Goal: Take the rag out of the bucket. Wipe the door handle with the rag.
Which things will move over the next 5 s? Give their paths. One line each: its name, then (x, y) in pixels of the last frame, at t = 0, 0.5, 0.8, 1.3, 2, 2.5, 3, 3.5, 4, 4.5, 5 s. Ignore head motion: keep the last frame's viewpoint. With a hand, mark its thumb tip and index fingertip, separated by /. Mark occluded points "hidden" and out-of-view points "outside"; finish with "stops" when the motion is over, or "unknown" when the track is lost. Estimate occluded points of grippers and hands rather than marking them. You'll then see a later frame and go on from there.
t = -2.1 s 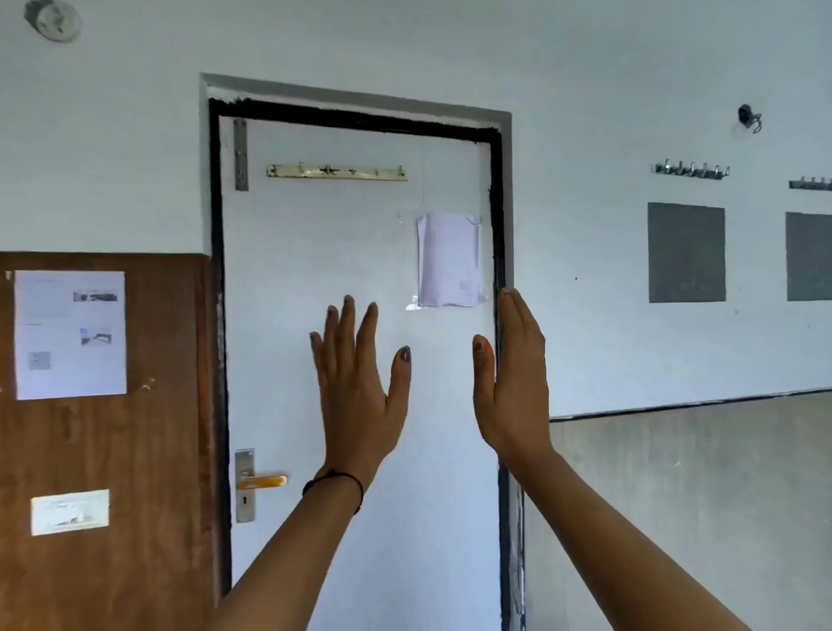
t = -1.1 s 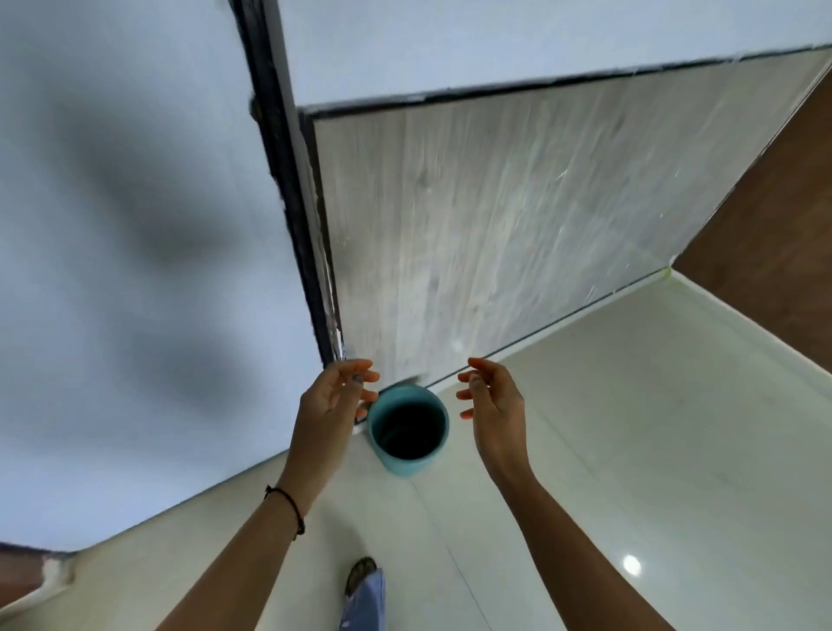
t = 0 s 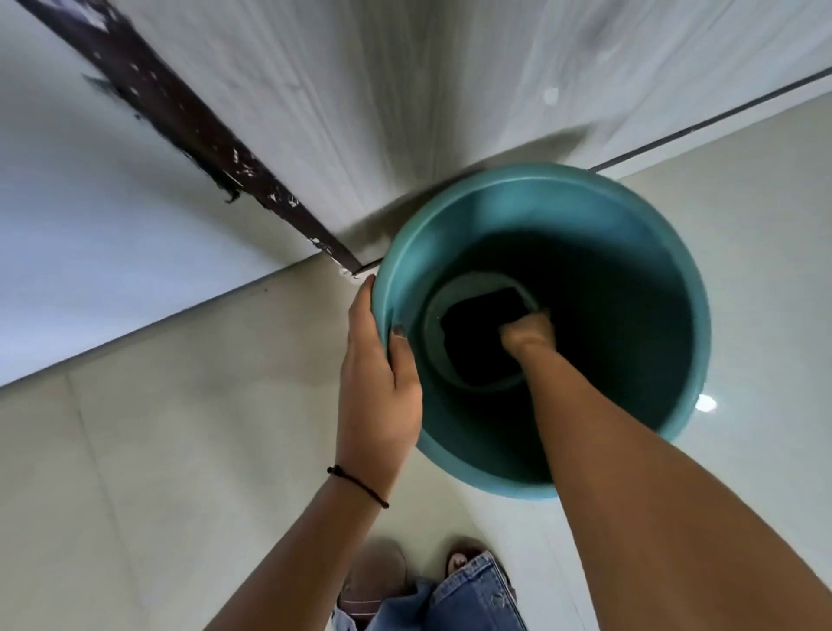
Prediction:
dark blue rag: (484, 336) (506, 335) hidden hidden hidden hidden hidden hidden hidden hidden hidden
left hand: (393, 326)/(373, 271) (400, 353)/(338, 309) unknown
right hand: (504, 332)/(537, 319) (508, 343)/(502, 324) unknown

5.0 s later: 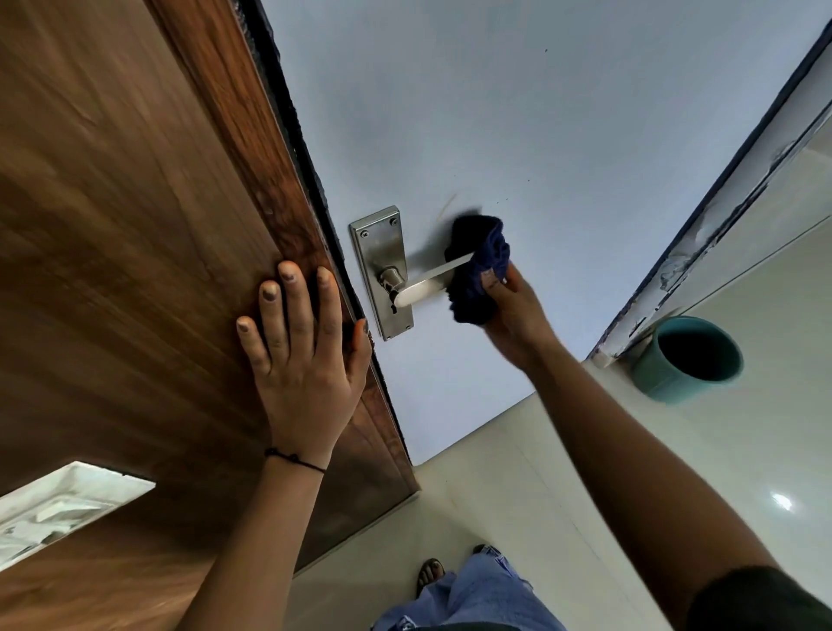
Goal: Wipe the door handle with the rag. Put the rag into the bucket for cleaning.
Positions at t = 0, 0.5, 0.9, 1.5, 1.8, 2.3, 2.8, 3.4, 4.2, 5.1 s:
dark blue rag: (477, 268) (415, 301) (403, 306) (399, 305) (402, 313) (472, 310) (393, 302) (399, 297) (565, 269) outside
left hand: (352, 314)/(316, 270) (352, 315)/(314, 270) (351, 314)/(315, 271) (355, 317)/(317, 270) (355, 316)/(316, 271) (355, 318)/(317, 269) (356, 318)/(317, 269) (355, 318)/(316, 268) (379, 306)/(324, 247) outside
right hand: (470, 267)/(465, 260) (424, 294)/(408, 285) (408, 312)/(396, 300) (392, 321)/(393, 307) (403, 322)/(404, 305) (472, 322)/(478, 300) (402, 307)/(397, 269) (408, 302)/(398, 267) (584, 285)/(568, 253) outside

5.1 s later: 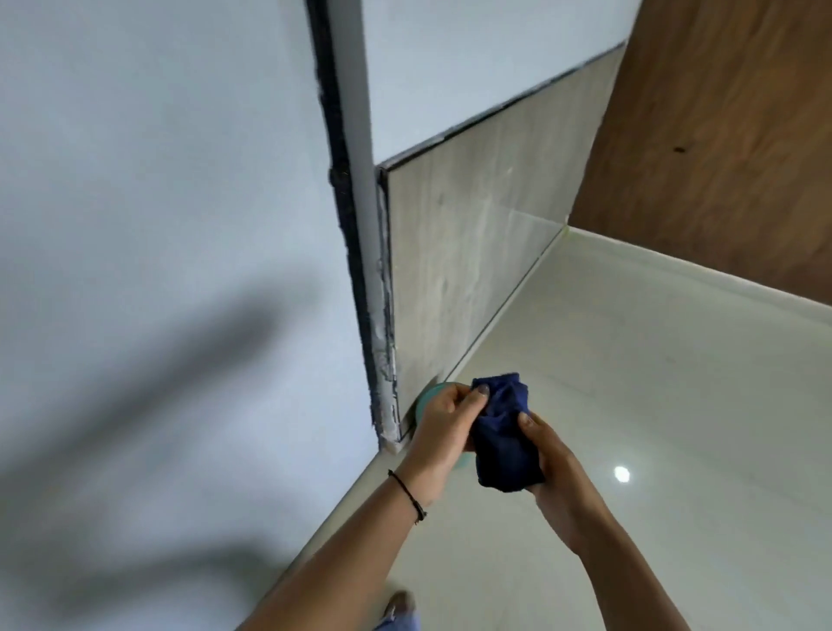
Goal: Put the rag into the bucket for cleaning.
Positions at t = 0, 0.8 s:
dark blue rag: (503, 433) (466, 405)
left hand: (487, 395)/(490, 413) (461, 407)/(458, 404)
right hand: (516, 418)/(497, 407) (478, 407)/(475, 392)

